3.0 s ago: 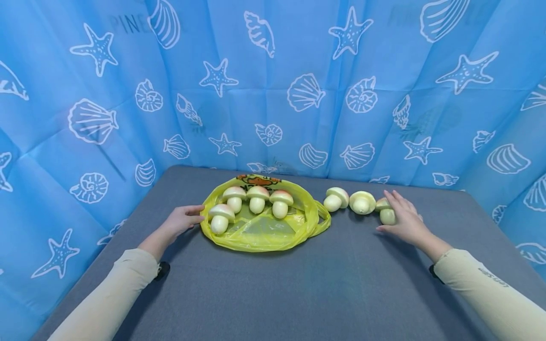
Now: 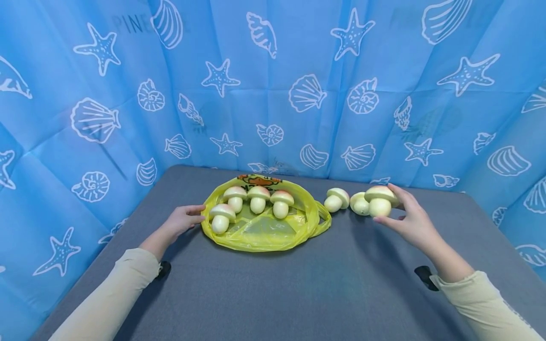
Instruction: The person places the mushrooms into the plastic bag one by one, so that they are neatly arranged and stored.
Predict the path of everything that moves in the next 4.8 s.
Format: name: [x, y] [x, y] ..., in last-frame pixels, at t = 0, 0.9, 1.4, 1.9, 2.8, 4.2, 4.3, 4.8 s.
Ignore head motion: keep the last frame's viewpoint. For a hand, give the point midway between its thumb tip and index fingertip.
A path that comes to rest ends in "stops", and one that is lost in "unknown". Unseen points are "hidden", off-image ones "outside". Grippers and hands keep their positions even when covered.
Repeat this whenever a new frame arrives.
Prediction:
white mushroom with pinkish cap: [381, 202] [362, 205] [349, 211] [340, 215] [323, 220] [294, 219] [291, 218] [284, 216]
right hand: [387, 200] [367, 205] [355, 212] [346, 215] [328, 221] [299, 220] [296, 219] [289, 216]

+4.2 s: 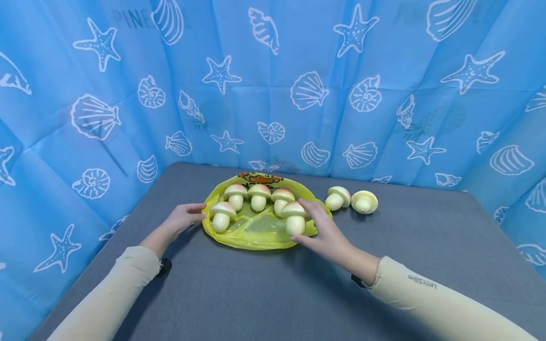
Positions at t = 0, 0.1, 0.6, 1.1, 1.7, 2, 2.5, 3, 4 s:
white mushroom with pinkish cap: [295, 218] [292, 217] [285, 214] [276, 216] [264, 221] [258, 222] [253, 222] [250, 220] [248, 222]
right hand: [300, 219] [297, 218] [290, 214] [280, 216] [269, 219] [264, 220] [259, 219] [255, 218] [254, 221]

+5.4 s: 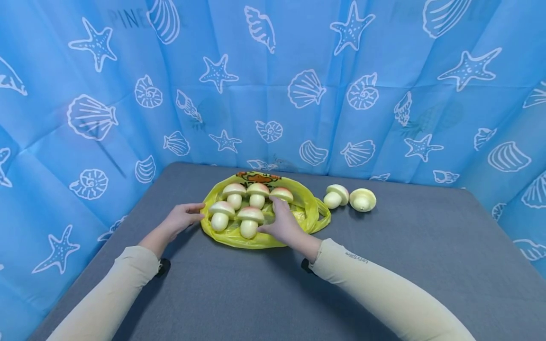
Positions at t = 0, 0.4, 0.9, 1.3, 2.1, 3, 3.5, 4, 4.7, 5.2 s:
right hand: [268, 211] [283, 207] [297, 207] [307, 206] [326, 204] [347, 204] [353, 205] [359, 203] [368, 198] [368, 195]

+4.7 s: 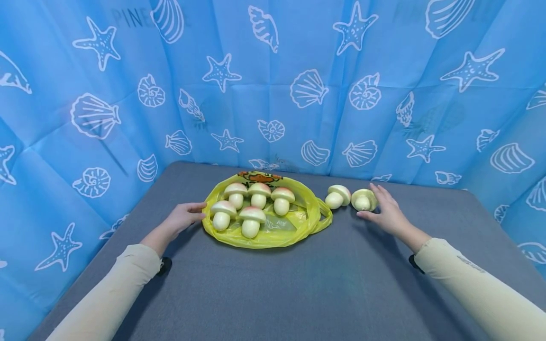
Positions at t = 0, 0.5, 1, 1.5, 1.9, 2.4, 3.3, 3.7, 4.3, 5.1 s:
white mushroom with pale cap: [363, 201] [364, 200] [364, 200] [366, 202] [368, 202] [368, 202] [359, 208] [349, 213] [336, 217] [318, 219]
right hand: [369, 199] [369, 195] [369, 198] [372, 200] [374, 201] [373, 201] [365, 208] [355, 214] [342, 219] [322, 222]

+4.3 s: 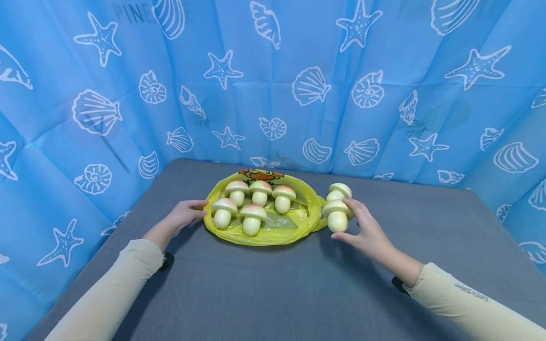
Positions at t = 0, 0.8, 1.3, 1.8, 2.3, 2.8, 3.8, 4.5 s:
white mushroom with pale cap: [337, 216] [320, 217] [309, 217] [295, 213] [284, 221] [278, 224] stops
right hand: [343, 217] [323, 220] [314, 219] [300, 214] [288, 221] [282, 226] [285, 222] [300, 214]

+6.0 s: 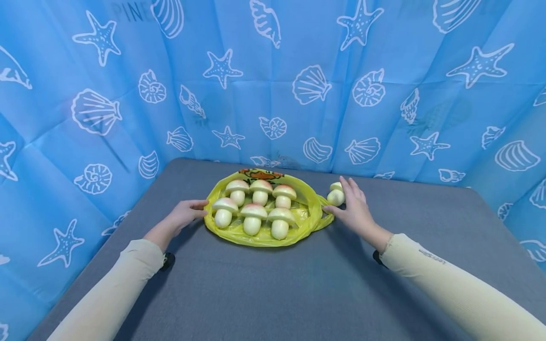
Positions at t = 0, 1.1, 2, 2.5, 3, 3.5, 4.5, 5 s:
white mushroom with pale cap: [337, 194] [338, 193] [341, 194] [338, 196] [327, 200] [310, 206] [302, 211] [299, 213]
right hand: [340, 192] [341, 191] [347, 192] [343, 196] [332, 203] [314, 208] [306, 212] [304, 213]

